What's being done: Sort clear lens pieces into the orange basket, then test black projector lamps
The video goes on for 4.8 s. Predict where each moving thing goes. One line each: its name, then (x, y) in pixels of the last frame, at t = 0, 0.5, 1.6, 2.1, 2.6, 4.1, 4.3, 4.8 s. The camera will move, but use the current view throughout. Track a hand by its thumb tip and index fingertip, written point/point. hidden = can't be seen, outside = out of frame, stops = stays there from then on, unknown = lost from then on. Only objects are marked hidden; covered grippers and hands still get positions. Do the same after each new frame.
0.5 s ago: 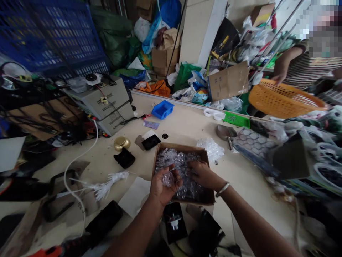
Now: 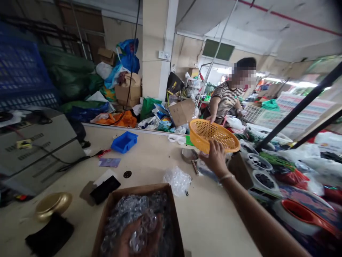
orange plastic basket: (214, 136) (232, 183) (234, 226) stops
handful of clear lens pieces: (142, 231) (129, 242) (119, 256) (166, 255) (212, 254) hidden hidden hidden
left hand: (147, 221)/(149, 214) (133, 235)/(135, 223) (118, 243)/(128, 228) unknown
right hand: (199, 155)/(206, 143) (227, 211)/(223, 213) (159, 213)/(158, 215) unknown

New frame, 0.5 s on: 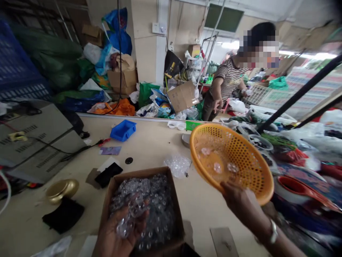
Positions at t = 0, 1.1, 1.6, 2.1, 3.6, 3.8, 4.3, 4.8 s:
orange plastic basket: (231, 163) (231, 201) stops
handful of clear lens pieces: (131, 217) (122, 229) (164, 227) (208, 225) hidden hidden hidden hidden
handful of clear lens pieces: hidden hidden hidden hidden outside outside (131, 239) (117, 249)
left hand: (135, 211)/(136, 201) (120, 218)/(129, 206) unknown
right hand: (225, 188)/(221, 190) (159, 192)/(158, 194) unknown

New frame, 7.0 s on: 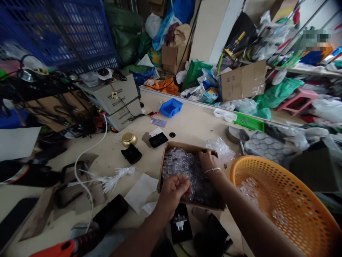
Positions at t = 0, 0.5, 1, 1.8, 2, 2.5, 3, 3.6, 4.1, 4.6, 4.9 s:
handful of clear lens pieces: hidden (184, 186) (181, 190) (176, 190) (176, 190) (180, 187) (169, 182) (174, 186) (266, 203) hidden hidden
left hand: (191, 180)/(189, 179) (181, 168)/(188, 172) (180, 171)/(186, 173) (173, 174)/(177, 177) (173, 174)/(177, 176) (171, 169)/(181, 170) (164, 167)/(175, 166) (164, 170)/(173, 171) unknown
right hand: (204, 157)/(201, 157) (199, 171)/(194, 163) (202, 156)/(199, 155) (188, 158)/(188, 154) (185, 156)/(181, 153) (187, 156)/(185, 154) (178, 178)/(167, 166) (178, 152)/(175, 149) (270, 200)/(269, 203) (259, 190)/(256, 185) (188, 171)/(181, 161)

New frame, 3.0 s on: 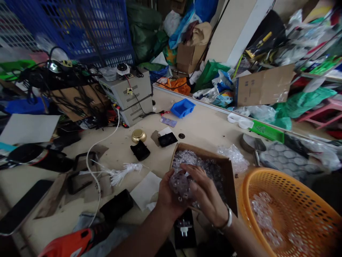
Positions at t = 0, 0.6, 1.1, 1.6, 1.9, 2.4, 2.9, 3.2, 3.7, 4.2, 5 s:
handful of clear lens pieces: (181, 186) (184, 190) (285, 225) hidden hidden hidden hidden hidden hidden hidden hidden
handful of clear lens pieces: hidden hidden hidden hidden hidden hidden (173, 209) (174, 207) (176, 206) (174, 203) (175, 189)
right hand: (192, 183)/(181, 169) (189, 154)/(186, 151) (291, 222)/(288, 225) (280, 209)/(275, 203) (198, 176)/(191, 164) (200, 175)/(198, 169) (183, 173)/(184, 161) (186, 174)/(187, 164) (193, 173)/(196, 169) (185, 162)/(177, 157) (190, 169)/(190, 170)

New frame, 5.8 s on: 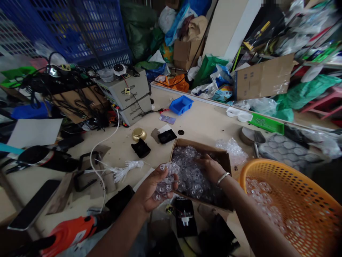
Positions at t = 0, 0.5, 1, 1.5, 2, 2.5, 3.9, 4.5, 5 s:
handful of clear lens pieces: (166, 181) (250, 198) hidden hidden hidden hidden hidden hidden hidden
handful of clear lens pieces: hidden hidden hidden hidden (175, 198) (169, 198) (179, 185) (176, 188) (282, 221)
left hand: (169, 170)/(170, 171) (262, 188)/(255, 186) (260, 198)/(254, 198) (186, 188)/(185, 186) (175, 183)/(177, 189) (171, 180)/(176, 177) (174, 169)/(180, 170) (173, 173)/(178, 175) (294, 204)/(287, 207)
right hand: (204, 168)/(196, 164) (266, 192)/(268, 195) (262, 196)/(257, 191) (197, 178)/(199, 177) (186, 172)/(185, 167) (186, 161)/(183, 158) (191, 157)/(187, 153) (190, 150)/(186, 149) unknown

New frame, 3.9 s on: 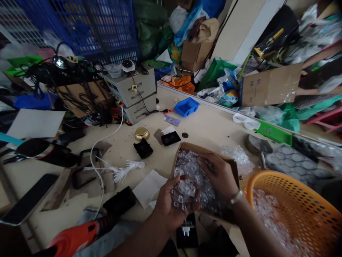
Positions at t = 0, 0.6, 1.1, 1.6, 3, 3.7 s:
handful of clear lens pieces: (184, 194) (181, 197) (297, 245) hidden hidden hidden
left hand: (180, 176)/(186, 177) (179, 180)/(184, 183) (312, 227)/(303, 229) (261, 220)/(255, 215) (182, 183)/(186, 184) (178, 183)/(180, 185)
right hand: (198, 164)/(194, 159) (196, 155)/(192, 153) unknown

